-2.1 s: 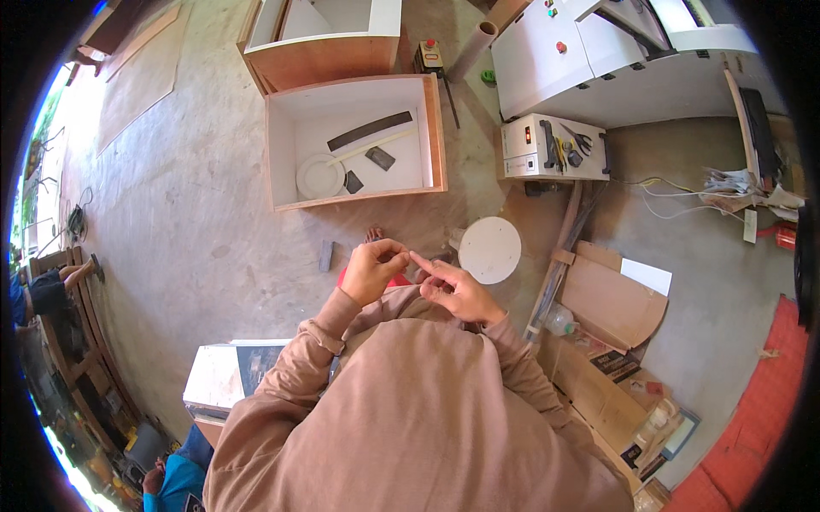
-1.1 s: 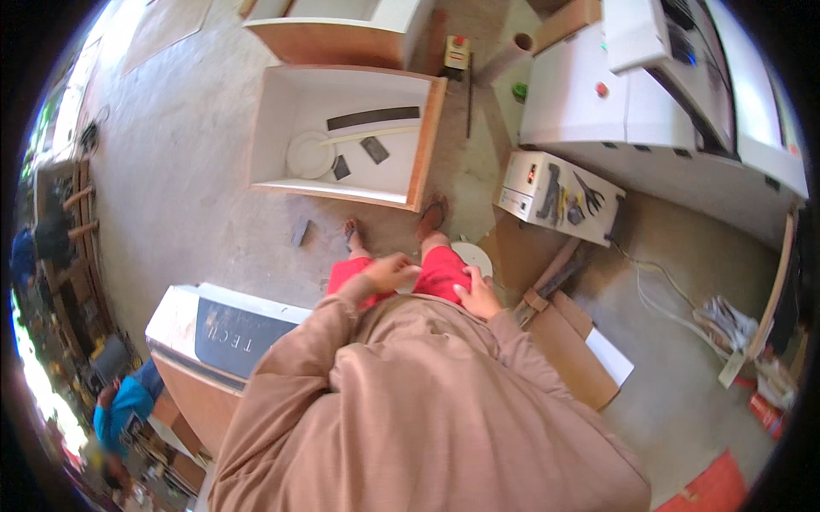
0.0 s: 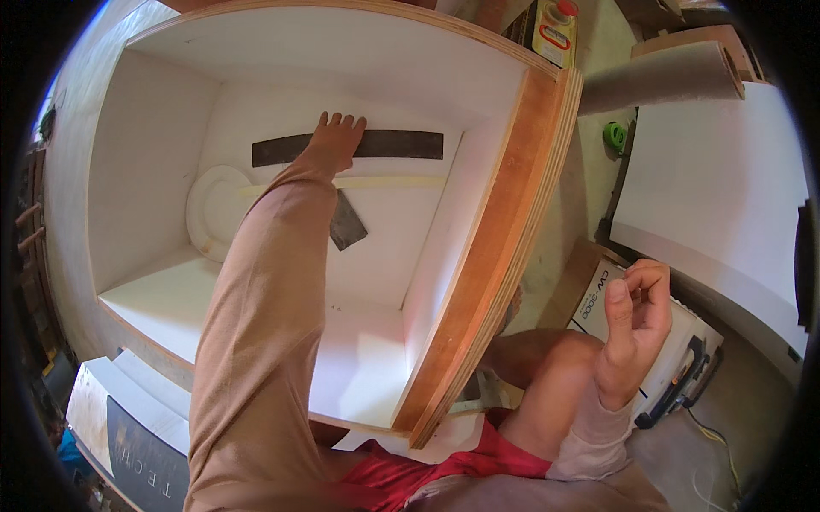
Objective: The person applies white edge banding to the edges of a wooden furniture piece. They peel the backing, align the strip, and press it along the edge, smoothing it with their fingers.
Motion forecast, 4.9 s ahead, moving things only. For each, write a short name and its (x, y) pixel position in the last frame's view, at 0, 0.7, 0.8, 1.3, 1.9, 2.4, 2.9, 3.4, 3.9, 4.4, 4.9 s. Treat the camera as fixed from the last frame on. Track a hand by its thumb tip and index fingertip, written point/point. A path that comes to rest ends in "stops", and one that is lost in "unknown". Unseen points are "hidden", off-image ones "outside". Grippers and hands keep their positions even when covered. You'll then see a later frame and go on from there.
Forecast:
white laminate strip with dark backing: (355, 143) (257, 162) (237, 220) outside outside outside outside outside (493, 507) (464, 503) outside
left hand: (346, 163)/(362, 118) (214, 225)/(216, 159) (204, 284)/(187, 210) outside outside outside outside unknown
right hand: (604, 283)/(621, 292) (602, 277)/(614, 277) (594, 281)/(607, 278) outside/(548, 490) outside/(604, 486) outside/(632, 444) outside outside/(509, 504) (481, 500)/(458, 404) (416, 504)/(475, 407) (451, 487)/(421, 442)

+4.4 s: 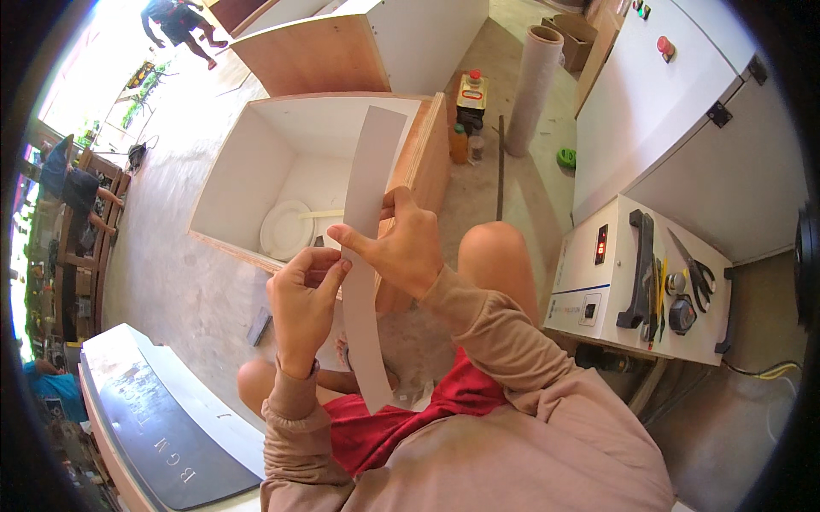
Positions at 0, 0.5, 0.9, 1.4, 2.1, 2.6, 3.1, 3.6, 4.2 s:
white laminate strip with dark backing: (361, 250) (333, 245) (311, 237) (281, 246) (259, 275) (207, 298) (230, 302) (237, 301) (265, 239)
left hand: (343, 262)/(338, 255) (313, 244)/(313, 240) (290, 241)/(291, 238) (251, 243)/(254, 239) (221, 257)/(217, 250) (182, 288)/(166, 271) (177, 287)/(167, 274) (178, 292)/(165, 278) (243, 254)/(257, 251)
right hand: (330, 230)/(382, 205) (354, 227)/(349, 217) (331, 266)/(327, 251) (333, 309)/(329, 293) (322, 325)/(326, 321) (311, 344)/(305, 244) (313, 306)/(311, 322) (342, 279)/(320, 310) (389, 269)/(402, 286)

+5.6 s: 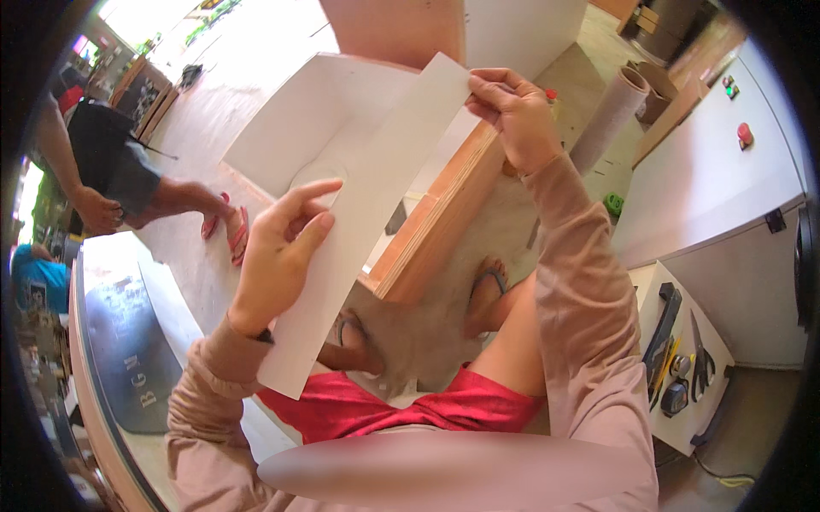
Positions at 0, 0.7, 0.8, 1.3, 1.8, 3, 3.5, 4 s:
white laminate strip with dark backing: (363, 205) (331, 236) (334, 222) (393, 174) (435, 158) (456, 150) (462, 155) (461, 158)
left hand: (327, 219)/(336, 186) (326, 192)/(343, 168) (341, 181)/(358, 157) (391, 140)/(399, 120) (423, 143)/(424, 130) (439, 156)/(436, 142) (444, 165)/(443, 143) (445, 162)/(446, 137)
right hand: (474, 80)/(469, 77) (437, 88)/(435, 89) (446, 89)/(445, 90) (477, 82)/(468, 71) (484, 95)/(475, 89) (496, 105)/(489, 99) (499, 106)/(487, 102) (506, 112)/(490, 101)

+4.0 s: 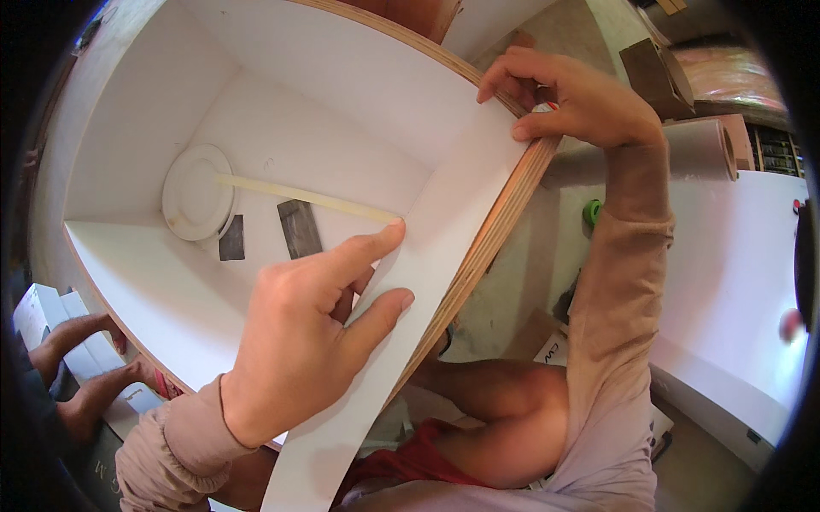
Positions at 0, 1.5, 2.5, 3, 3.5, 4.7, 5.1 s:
white laminate strip with dark backing: (423, 266) (419, 278) (410, 280) (410, 277) (414, 277) (411, 280) (404, 274)
right hand: (522, 136)/(491, 102) (514, 147)/(472, 126) (509, 156)/(472, 125) (510, 156)/(474, 126) (516, 157)/(480, 126) (440, 327)/(409, 219) (435, 329)/(406, 226)

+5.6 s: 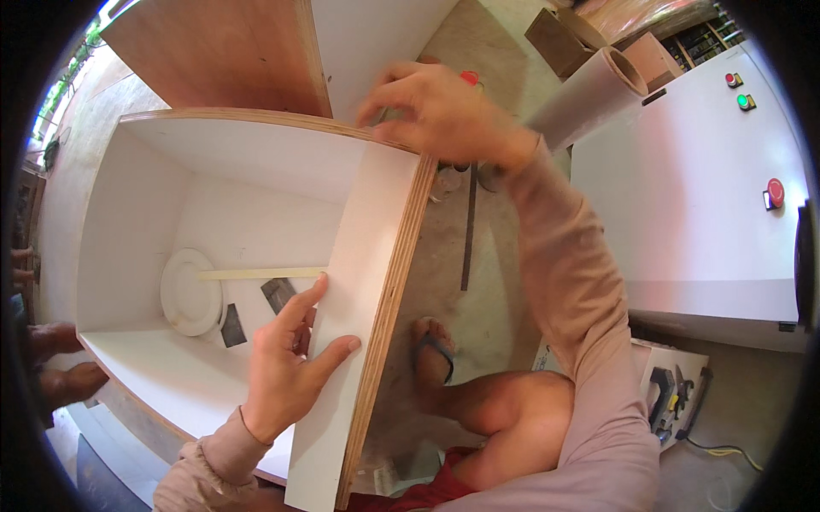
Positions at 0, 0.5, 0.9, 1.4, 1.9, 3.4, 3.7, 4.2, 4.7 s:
white laminate strip with dark backing: (352, 294) (352, 298) (354, 294) (348, 287) (351, 295) (339, 369) (336, 364) (333, 379) (335, 375)
left hand: (355, 341)/(323, 280) (355, 343)/(323, 283) (348, 341)/(318, 283) (343, 346)/(311, 290) (350, 341)/(321, 283) (343, 410)/(317, 385) (344, 409)/(320, 385) (331, 459)/(308, 425) (332, 462)/(309, 414)
right hand: (365, 147)/(354, 133) (376, 151)/(368, 150) (392, 146)/(372, 135) (382, 158)/(395, 148) (385, 150)/(395, 132) (354, 385)/(316, 343) (356, 383)/(316, 351) (364, 370)/(323, 340) (367, 366)/(323, 337)

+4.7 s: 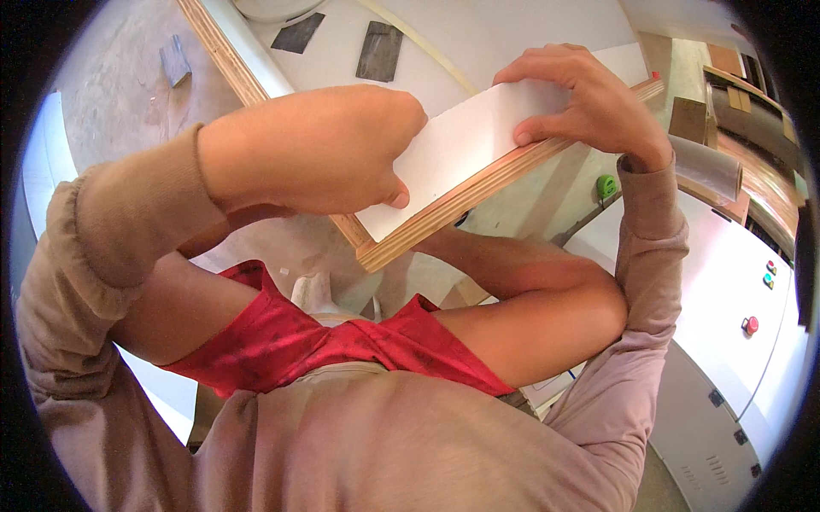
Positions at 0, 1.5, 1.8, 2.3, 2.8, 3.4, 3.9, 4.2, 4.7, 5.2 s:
white laminate strip with dark backing: (506, 113) (452, 147) (451, 149) (453, 149) (451, 149) (443, 148) (434, 153) (415, 159) (415, 158) (390, 163)
left hand: (390, 201)/(397, 131) (359, 216)/(383, 153) (369, 222)/(389, 157) (367, 212)/(377, 156) (365, 211)/(376, 159) (352, 205)/(377, 153) (361, 208)/(384, 159) (333, 186)/(336, 169) (332, 171)/(310, 158) (327, 205)/(309, 191)
right hand: (521, 135)/(505, 80) (438, 186)/(420, 130) (437, 189)/(438, 139) (438, 188)/(429, 139) (431, 184)/(430, 137) (434, 190)/(417, 135) (423, 197)/(418, 134) (402, 204)/(394, 140) (407, 204)/(403, 139) (368, 213)/(363, 155)

